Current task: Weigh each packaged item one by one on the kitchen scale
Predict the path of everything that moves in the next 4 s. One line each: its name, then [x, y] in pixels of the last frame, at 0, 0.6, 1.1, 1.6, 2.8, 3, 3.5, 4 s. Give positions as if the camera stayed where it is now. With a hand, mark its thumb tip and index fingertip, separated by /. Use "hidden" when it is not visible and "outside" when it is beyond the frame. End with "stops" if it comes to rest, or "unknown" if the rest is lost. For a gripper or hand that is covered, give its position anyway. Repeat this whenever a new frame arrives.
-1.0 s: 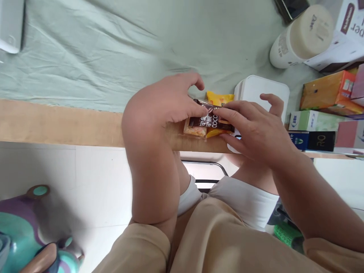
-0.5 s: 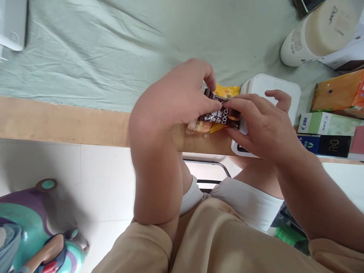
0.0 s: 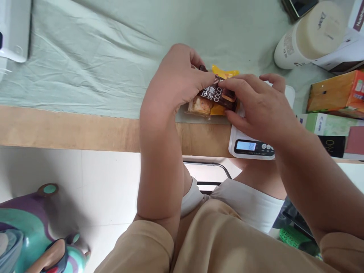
pink toothpaste box: [355, 142] [355, 142] [355, 142] [355, 142] [192, 122] [199, 124] [191, 136] [191, 136]
silver and black R&O toothpaste box: [333, 146] [333, 146] [333, 146] [333, 146] [333, 146] [333, 146] [333, 146] outside
left hand: [212, 82]/[207, 76] [205, 103]/[209, 75] [222, 84]/[224, 55] outside [164, 152]/[149, 120] [170, 148]/[160, 119] [186, 117]/[175, 87] [357, 162]/[356, 155]
right hand: [229, 110]/[218, 87] [229, 110]/[222, 86] [259, 139]/[273, 111] [355, 186]/outside [244, 187]/[251, 167] [237, 182]/[243, 163] [255, 184]/[262, 170] [351, 183]/outside

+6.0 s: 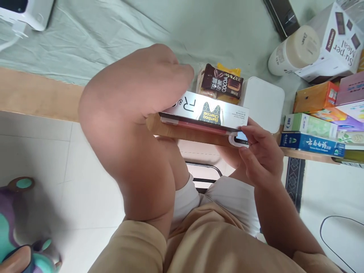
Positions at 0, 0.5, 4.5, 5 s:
silver and black R&O toothpaste box: [205, 113] [208, 114] [196, 122] [196, 122]
green and white toothpaste box: [311, 126] [311, 126] [225, 102] [223, 101]
right hand: [237, 150]/[240, 129] [238, 148]/[241, 132] [267, 129]/[267, 111] [277, 129]/[267, 116]

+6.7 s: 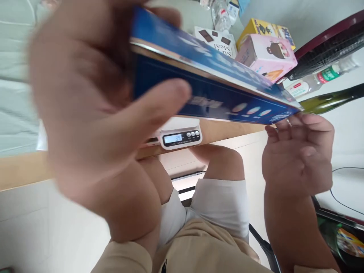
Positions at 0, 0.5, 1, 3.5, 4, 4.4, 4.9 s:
green and white toothpaste box: [70, 133] [70, 133] [70, 133] [125, 125] [46, 90] [41, 95] [31, 103]
blue Yunnan Baiyao toothpaste box: [213, 80] [78, 112] [118, 119] hidden [182, 119] [138, 118] [124, 143]
right hand: [297, 149]/[308, 121] [150, 165]/[149, 133] [166, 140]/[172, 106] unknown

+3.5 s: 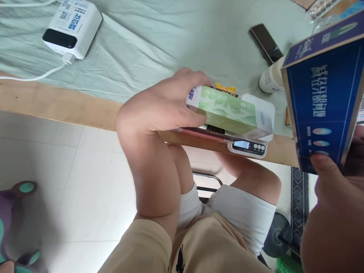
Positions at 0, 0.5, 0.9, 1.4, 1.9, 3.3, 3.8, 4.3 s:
green and white toothpaste box: [230, 111] [205, 53] [218, 60] [239, 70] [246, 100] [230, 99] stops
blue Yunnan Baiyao toothpaste box: hidden [277, 128] [221, 107] [189, 123] stops
left hand: [199, 115]/[213, 88] [203, 67]/[183, 31] unknown

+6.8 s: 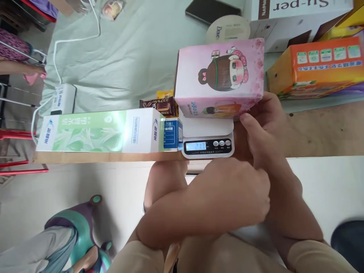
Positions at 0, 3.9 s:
pink carton with cartoon girl: [219, 80] [170, 54]
left hand: [265, 193]/[250, 196] outside/[68, 77]
right hand: [239, 114]/[247, 97] [143, 84]/[119, 31]

